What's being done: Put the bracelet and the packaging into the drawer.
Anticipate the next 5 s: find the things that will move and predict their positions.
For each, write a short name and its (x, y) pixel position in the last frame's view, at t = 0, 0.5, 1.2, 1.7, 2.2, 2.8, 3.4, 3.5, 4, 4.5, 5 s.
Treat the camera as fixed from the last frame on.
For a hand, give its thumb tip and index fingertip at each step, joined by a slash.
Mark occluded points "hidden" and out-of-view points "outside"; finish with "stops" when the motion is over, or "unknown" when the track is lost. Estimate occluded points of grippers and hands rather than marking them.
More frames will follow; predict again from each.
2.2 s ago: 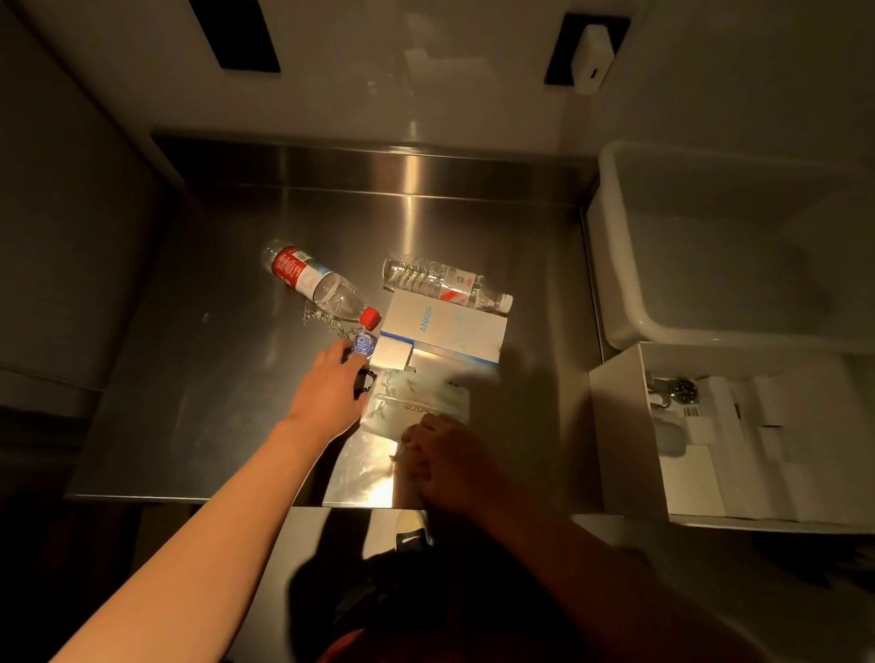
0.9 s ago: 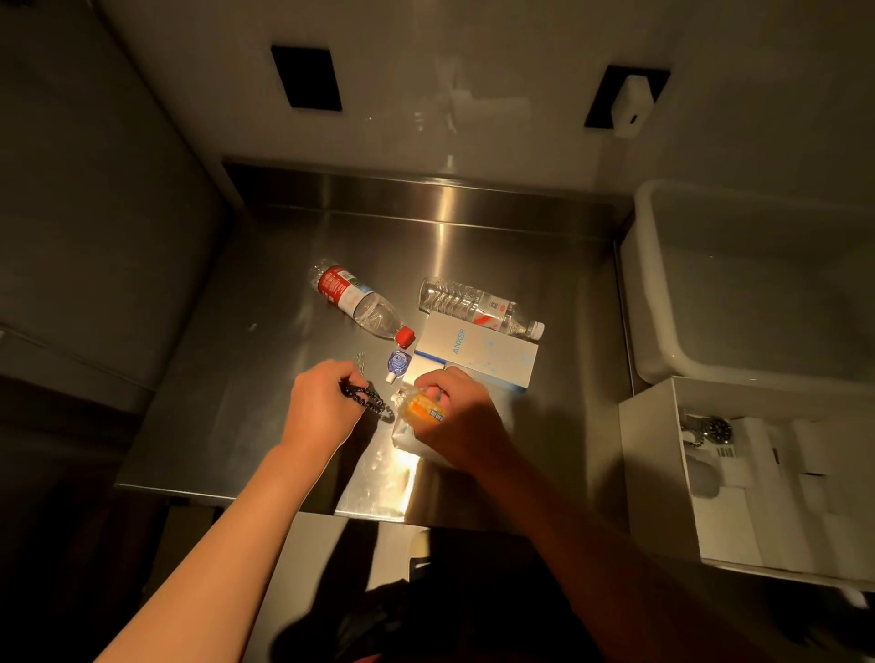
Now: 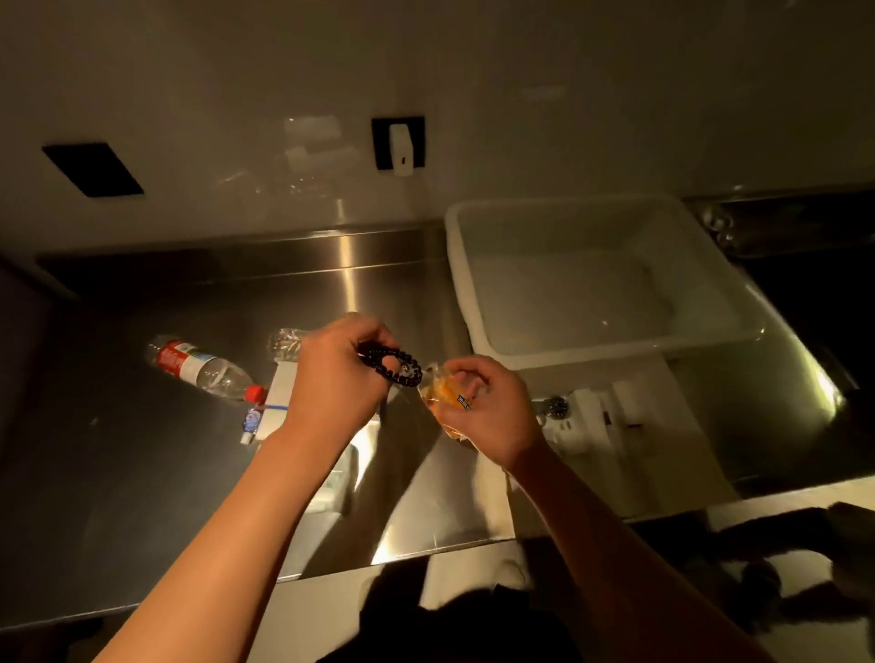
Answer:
black bead bracelet: (392, 364) (557, 374) (569, 423) (555, 436) (547, 447) (590, 449) (624, 458) (622, 456) (583, 445) (592, 451) (613, 448)
orange snack packet: (446, 396) (565, 406) (594, 471) (576, 484) (558, 486) hidden hidden hidden (557, 489) stops
left hand: (382, 365)/(395, 352) (545, 370)/(562, 360) (559, 429)/(575, 413) (544, 442)/(561, 427) (537, 448)/(552, 436) (595, 457)/(606, 428) (631, 440)/(646, 429) (616, 442)/(631, 433) (568, 447)/(584, 431) (577, 447)/(593, 437) (610, 441)/(608, 434)
right hand: (435, 409)/(446, 371) (560, 420)/(565, 382) (597, 475)/(577, 446) (575, 474)/(563, 463) (581, 492)/(571, 473) (577, 466)/(568, 410) (598, 438)/(596, 430) (603, 434)/(600, 432) (637, 436)/(633, 432) (644, 457)/(633, 446) (625, 464)/(612, 439)

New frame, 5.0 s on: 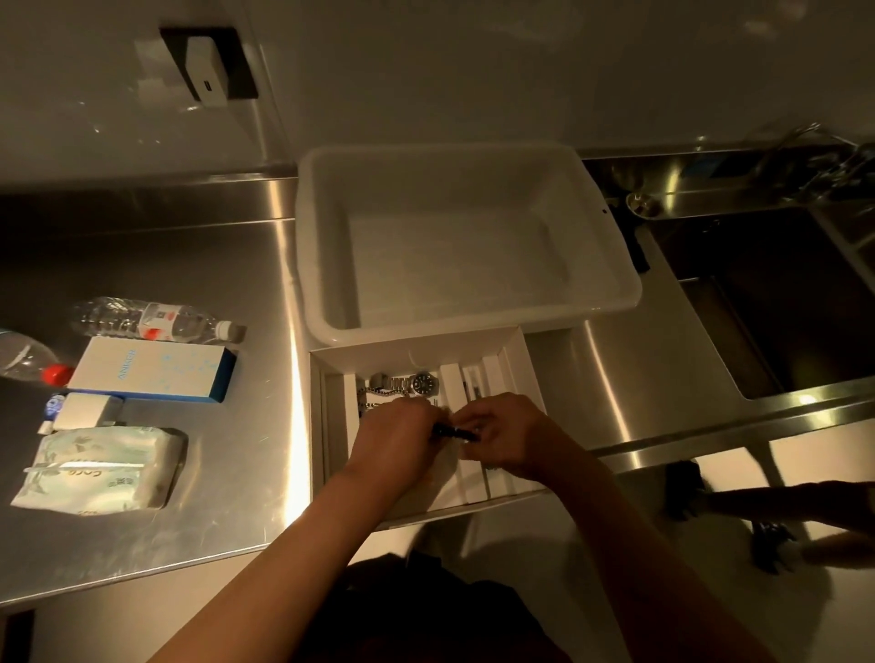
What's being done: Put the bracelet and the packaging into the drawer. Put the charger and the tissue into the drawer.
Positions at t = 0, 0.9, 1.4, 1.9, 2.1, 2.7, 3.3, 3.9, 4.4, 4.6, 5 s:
black bead bracelet: (454, 432) (502, 474) (496, 477) (493, 472) (492, 470) stops
pale green tissue pack: (98, 469) (98, 469) (98, 469) (98, 469) (98, 469) (98, 469) (122, 466) (75, 480) (82, 490) stops
left hand: (447, 425)/(450, 416) (430, 442)/(438, 426) (432, 441)/(440, 418) (429, 435)/(437, 415) (419, 430)/(426, 392) (225, 418)/(221, 386) (47, 483)/(41, 434) (11, 501)/(13, 467) (32, 409)/(43, 375) (31, 417)/(48, 401) (29, 427)/(47, 411)
right hand: (460, 450)/(454, 422) (498, 469)/(496, 442) (490, 446)/(490, 440) (478, 468)/(477, 437) (442, 442)/(453, 384) (264, 406)/(263, 338) (82, 492)/(115, 411) (15, 506)/(54, 447) (65, 438)/(61, 399) (78, 432)/(77, 393) (73, 430)/(92, 381)

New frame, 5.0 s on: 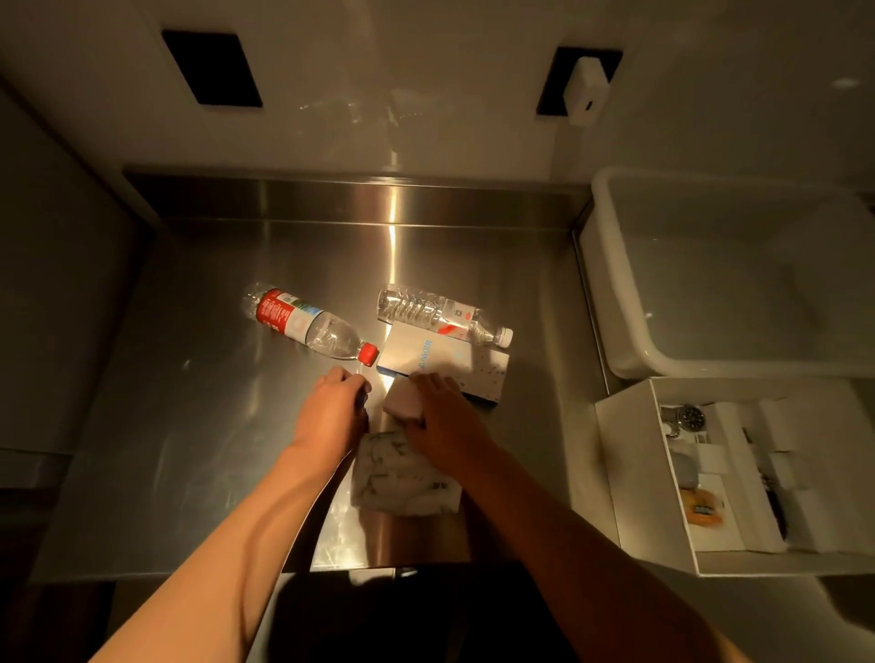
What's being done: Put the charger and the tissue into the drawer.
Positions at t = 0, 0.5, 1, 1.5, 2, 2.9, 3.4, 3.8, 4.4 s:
small blue and white packet: (361, 385) (483, 370) (657, 411) (720, 486) (708, 499) (700, 500) (698, 515) (695, 526) (692, 544)
white charger: (403, 399) (529, 390) (736, 448) (750, 499) (735, 497) (728, 495) stops
left hand: (358, 405)/(367, 392) (501, 382)/(505, 359) (682, 432)/(709, 408) (778, 521)/(777, 492) (757, 523)/(762, 494) (741, 516)/(745, 489) (742, 543)/(751, 526) (737, 544)/(728, 509) (710, 491)/(715, 484)
right hand: (404, 415)/(413, 371) (535, 427)/(547, 371) (747, 475)/(751, 422) (777, 523)/(755, 482) (771, 510)/(717, 482) (744, 490)/(725, 472) (760, 484)/(737, 479) (765, 482)/(741, 479) (752, 496)/(727, 498)

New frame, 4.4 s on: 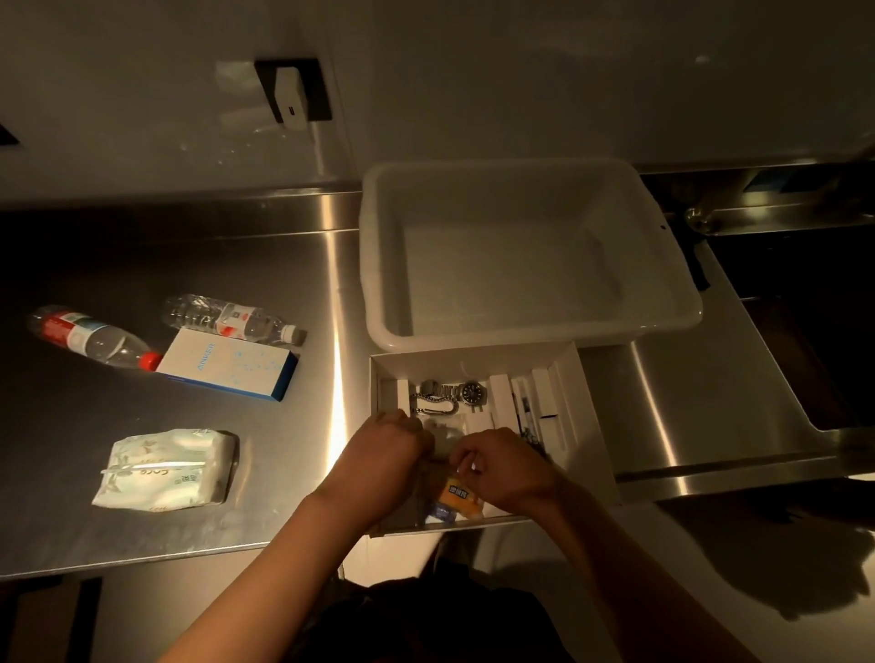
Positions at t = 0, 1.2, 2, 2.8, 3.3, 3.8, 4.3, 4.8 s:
pale green tissue pack: (165, 469) (147, 470) (157, 471) (288, 398) (426, 400) (450, 404) stops
left hand: (418, 457)/(432, 450) (143, 505)/(144, 424) (135, 502)/(144, 443) (264, 437)/(261, 357) (403, 438)/(403, 360) (433, 441)/(427, 367) (407, 427)/(426, 387) (406, 432)/(426, 396)
right hand: (470, 458)/(453, 463) (162, 498)/(185, 424) (168, 505)/(184, 428) (293, 432)/(319, 342) (436, 437)/(454, 354) (455, 435)/(458, 366) (475, 422)/(477, 364) (463, 422)/(442, 387)

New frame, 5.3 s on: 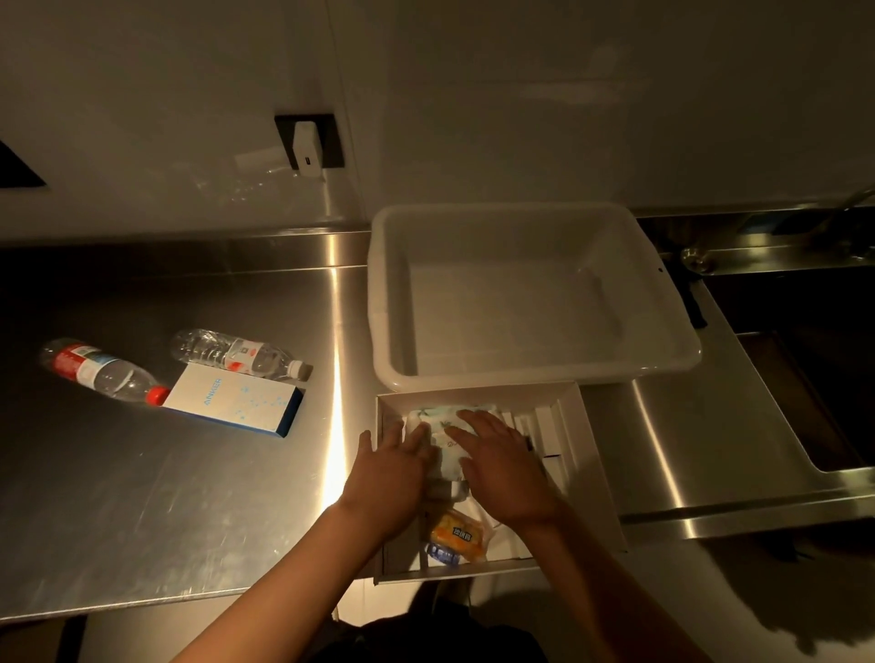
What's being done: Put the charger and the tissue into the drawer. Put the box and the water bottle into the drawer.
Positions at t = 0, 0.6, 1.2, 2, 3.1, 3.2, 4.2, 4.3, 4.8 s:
white and blue Anker box: (232, 399) (232, 399) (223, 400) (202, 424) (476, 465) (488, 484) (495, 531) stops
left hand: (422, 481)/(436, 434) (289, 447)/(302, 399) (129, 471)/(134, 424) (101, 491)/(113, 444) (437, 515)/(442, 429) (452, 537)/(453, 453) (445, 517)/(441, 504) (442, 517)/(439, 499) (441, 511)/(447, 495)
right hand: (463, 459)/(446, 423) (320, 424)/(315, 379) (238, 445)/(246, 389) (194, 452)/(238, 415) (517, 493)/(509, 428) (533, 515)/(518, 446) (510, 508)/(500, 485) (506, 503)/(500, 486) (499, 507)/(498, 489)

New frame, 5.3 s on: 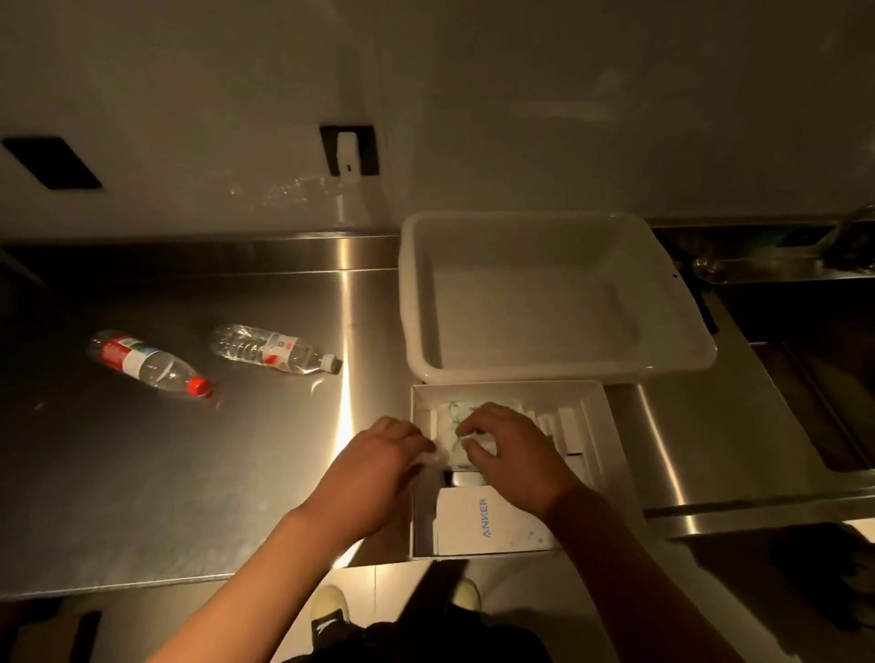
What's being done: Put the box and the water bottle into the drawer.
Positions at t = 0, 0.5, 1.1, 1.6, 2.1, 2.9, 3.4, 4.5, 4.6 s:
red-capped water bottle: (148, 364) (148, 364) (145, 364) (157, 373) (156, 413) (313, 365) (422, 400) (442, 439) (436, 439)
white-capped water bottle: (275, 350) (275, 350) (266, 352) (277, 354) (273, 376) (435, 357) (565, 431) (546, 436) (537, 436)
left hand: (421, 465)/(438, 447) (243, 438)/(256, 414) (139, 415)/(148, 364) (118, 385)/(151, 350) (139, 433)/(153, 394) (309, 391)/(320, 340) (424, 417)/(443, 370) (464, 446)/(471, 399) (457, 448)/(464, 399)
right hand: (465, 441)/(456, 433) (312, 432)/(301, 422) (254, 380)/(259, 343) (256, 360)/(266, 333) (253, 385)/(271, 365) (421, 385)/(439, 351) (556, 463)/(584, 437) (564, 466)/(567, 422) (563, 462)/(561, 417)

